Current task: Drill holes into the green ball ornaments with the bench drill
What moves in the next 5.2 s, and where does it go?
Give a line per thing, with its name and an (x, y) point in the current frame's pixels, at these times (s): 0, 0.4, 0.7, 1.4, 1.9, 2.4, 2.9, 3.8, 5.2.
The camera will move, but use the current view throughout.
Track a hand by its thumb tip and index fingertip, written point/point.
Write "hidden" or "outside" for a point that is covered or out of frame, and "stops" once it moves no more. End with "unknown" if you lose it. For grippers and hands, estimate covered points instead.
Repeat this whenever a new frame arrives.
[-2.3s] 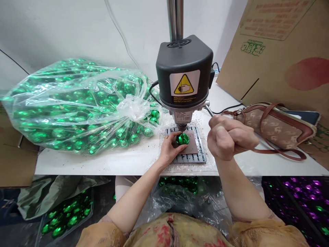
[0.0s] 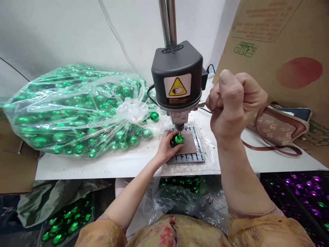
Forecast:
drill press feed lever: (204, 104) (203, 105) (204, 105) (204, 109) (205, 111) (203, 103) (202, 102) (204, 103) (203, 108)
green ball ornament: (178, 139) (183, 140) (182, 139) (182, 139) (182, 139) (193, 166) hidden hidden hidden
green ball ornament: (154, 117) (154, 117) (154, 117) (154, 117) (154, 117) (154, 117) (154, 116) (175, 138) (182, 138)
left hand: (183, 144)/(179, 132) (187, 144)/(180, 133) (186, 144)/(180, 134) (187, 144)/(180, 134) (187, 144)/(180, 134) (200, 175)/(197, 164) (157, 120)/(159, 116) (176, 139)/(172, 131) (186, 144)/(180, 134)
right hand: (222, 73)/(227, 105) (223, 76)/(229, 107) (221, 84)/(228, 113) (216, 117)/(226, 133) (211, 125)/(224, 138) (218, 59)/(226, 91) (222, 59)/(226, 93) (223, 59)/(227, 93) (221, 107)/(227, 129)

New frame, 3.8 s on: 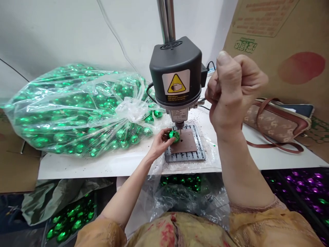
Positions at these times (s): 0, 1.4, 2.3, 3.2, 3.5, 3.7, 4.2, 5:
green ball ornament: (174, 136) (181, 136) (181, 136) hidden hidden hidden hidden hidden
green ball ornament: (149, 119) (149, 119) (149, 119) (156, 119) (157, 119) (165, 130) (177, 138) (182, 138)
left hand: (176, 137)/(172, 129) (186, 143)/(180, 132) (186, 142)/(178, 132) (157, 121)/(157, 116) (160, 124)/(159, 114) (169, 134)/(165, 122) (181, 142)/(178, 131) (187, 142)/(180, 132)
right hand: (222, 53)/(227, 89) (221, 104)/(226, 126) (215, 113)/(226, 131) (222, 60)/(227, 95) (221, 60)/(225, 95) (224, 60)/(225, 95) (224, 61)/(225, 96) (223, 70)/(228, 102)

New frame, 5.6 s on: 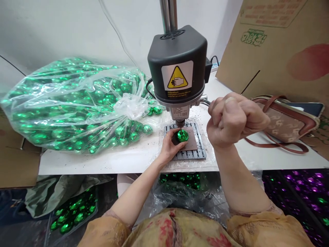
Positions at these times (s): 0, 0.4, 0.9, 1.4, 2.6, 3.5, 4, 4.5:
drill press feed lever: (206, 102) (207, 104) (207, 106) (206, 97) (204, 95) (206, 98) (206, 102) (206, 103)
green ball ornament: (182, 136) (182, 136) (182, 136) (200, 176) hidden hidden hidden hidden
green ball ornament: (158, 110) (158, 110) (158, 110) (158, 110) hidden (180, 137) stops
left hand: (187, 141)/(180, 130) (187, 141)/(180, 130) (187, 141)/(180, 130) (205, 185)/(207, 174) unknown
right hand: (227, 101)/(232, 125) (219, 114)/(231, 131) (217, 117)/(229, 133) (228, 39)/(234, 79) (231, 43)/(233, 86) (233, 48)/(232, 88) (232, 82)/(234, 114) (225, 106)/(228, 126)

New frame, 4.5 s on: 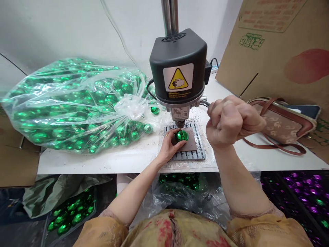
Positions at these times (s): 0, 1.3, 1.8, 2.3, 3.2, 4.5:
drill press feed lever: (206, 104) (205, 98) (205, 96) (205, 96) (206, 99) (205, 105)
green ball ornament: (181, 136) (199, 185) hidden hidden hidden hidden
green ball ornament: (155, 110) (155, 110) (154, 110) (161, 117) (178, 134) (181, 136)
left hand: (186, 141)/(180, 130) (207, 185)/(201, 169) (156, 109)/(157, 110) unknown
right hand: (224, 107)/(227, 126) (228, 41)/(231, 81) (232, 42)/(230, 86) (228, 44)/(228, 86) (235, 44)/(232, 87) (221, 107)/(228, 128)

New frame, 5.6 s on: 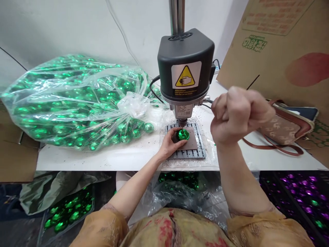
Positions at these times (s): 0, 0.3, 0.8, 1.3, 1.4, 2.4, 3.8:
green ball ornament: (183, 134) (190, 164) hidden hidden hidden hidden hidden
left hand: (187, 140)/(181, 129) (197, 169)/(190, 157) (161, 121)/(162, 119) unknown
right hand: (232, 93)/(232, 120) (235, 53)/(237, 89) (237, 55)/(234, 93) (236, 57)/(232, 93) (236, 57)/(233, 94) (240, 59)/(236, 97) (223, 111)/(232, 129)

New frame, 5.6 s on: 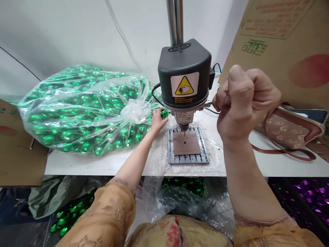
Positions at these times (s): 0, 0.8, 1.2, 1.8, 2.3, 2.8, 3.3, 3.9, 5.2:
drill press feed lever: (210, 103) (210, 107) (212, 107) (211, 107) (211, 108) (210, 108) (209, 110) (209, 110) (208, 102)
green ball ornament: (164, 114) (175, 142) (185, 141) (186, 141) (188, 144) (187, 141) (186, 140) (186, 140) hidden
left hand: (168, 117)/(165, 111) (178, 135)/(169, 132) (184, 137)/(175, 133) (185, 138)/(180, 131) (188, 146)/(182, 135) (189, 145)/(183, 134) (189, 145)/(184, 134) (189, 145)/(183, 134) (168, 110)/(164, 107)
right hand: (232, 69)/(234, 103) (235, 72)/(234, 106) (237, 76)/(235, 108) (237, 76)/(236, 108) (238, 77)/(237, 108) (235, 96)/(236, 124) (227, 116)/(234, 134) (224, 114)/(233, 134) (234, 75)/(235, 108)

